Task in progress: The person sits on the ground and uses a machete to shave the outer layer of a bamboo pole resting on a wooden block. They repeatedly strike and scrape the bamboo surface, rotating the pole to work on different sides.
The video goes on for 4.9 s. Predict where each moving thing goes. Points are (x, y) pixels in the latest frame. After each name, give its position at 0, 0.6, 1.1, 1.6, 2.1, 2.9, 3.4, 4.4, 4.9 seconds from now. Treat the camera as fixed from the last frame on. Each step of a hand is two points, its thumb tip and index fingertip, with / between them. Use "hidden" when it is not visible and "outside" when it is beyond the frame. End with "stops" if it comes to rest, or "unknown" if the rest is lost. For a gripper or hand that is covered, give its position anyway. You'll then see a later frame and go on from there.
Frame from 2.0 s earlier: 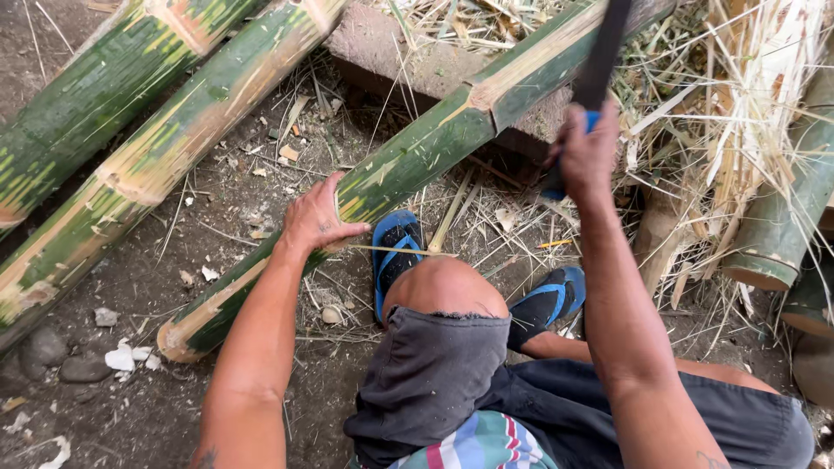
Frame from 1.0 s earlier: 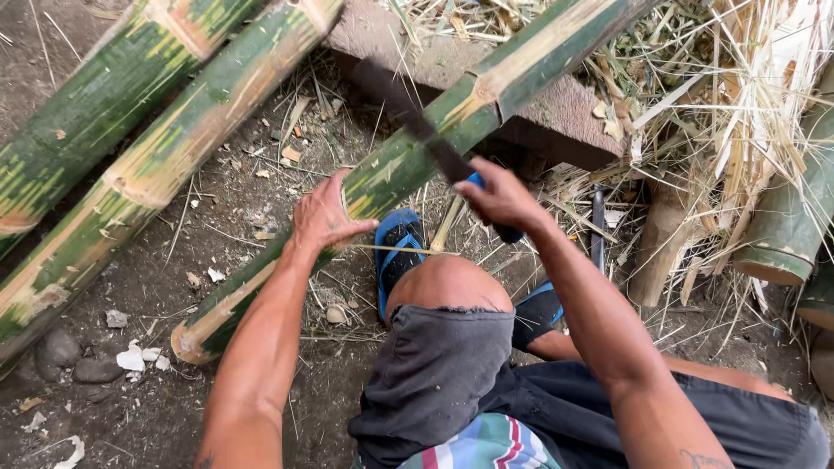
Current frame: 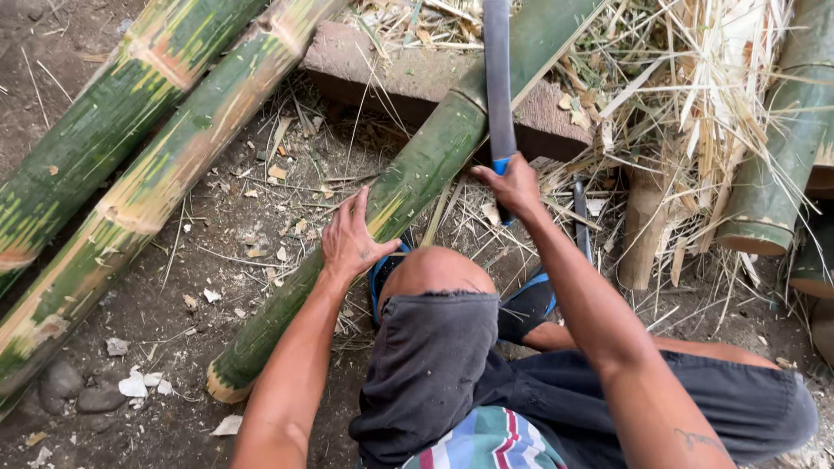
machete with blue and black handle: (500, 104) (436, 191) (497, 130) (574, 89) (449, 199) (445, 187) (599, 81) (564, 73) (483, 126)
right hand: (474, 172)/(501, 171) (472, 213)/(498, 198) (510, 184)/(537, 185) (579, 140)/(598, 155) (503, 194)/(523, 193) (492, 208)/(514, 198) (573, 124)/(589, 130) (551, 128)/(573, 138) (506, 182)/(536, 179)

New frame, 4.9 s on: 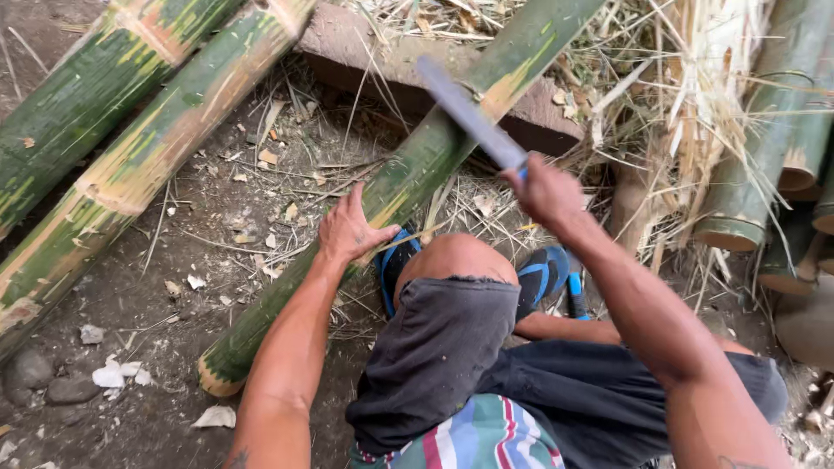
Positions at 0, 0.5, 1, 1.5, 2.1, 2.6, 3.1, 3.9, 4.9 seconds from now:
machete with blue and black handle: (485, 128) (487, 134) (517, 122) (452, 111) (482, 118) (465, 109) (446, 87) (427, 171) (426, 149)
green bamboo pole: (427, 156) (431, 161) (431, 157) (410, 167) (419, 162) (411, 163) (399, 149) (400, 138) (401, 129)
left hand: (398, 236)/(359, 184) (401, 238)/(361, 188) (402, 239)/(360, 189) (342, 195)/(338, 193) (387, 238)/(368, 175) (393, 221)/(359, 171) (387, 211)/(350, 161) (385, 206)/(340, 156) (379, 206)/(331, 157)
right hand: (505, 184)/(534, 182) (523, 182)/(544, 181) (543, 155)/(564, 161) (451, 167)/(484, 161) (444, 174)/(450, 173) (437, 174)/(443, 169) (421, 150)/(444, 144) (475, 172)/(501, 165) (469, 174)/(497, 163)

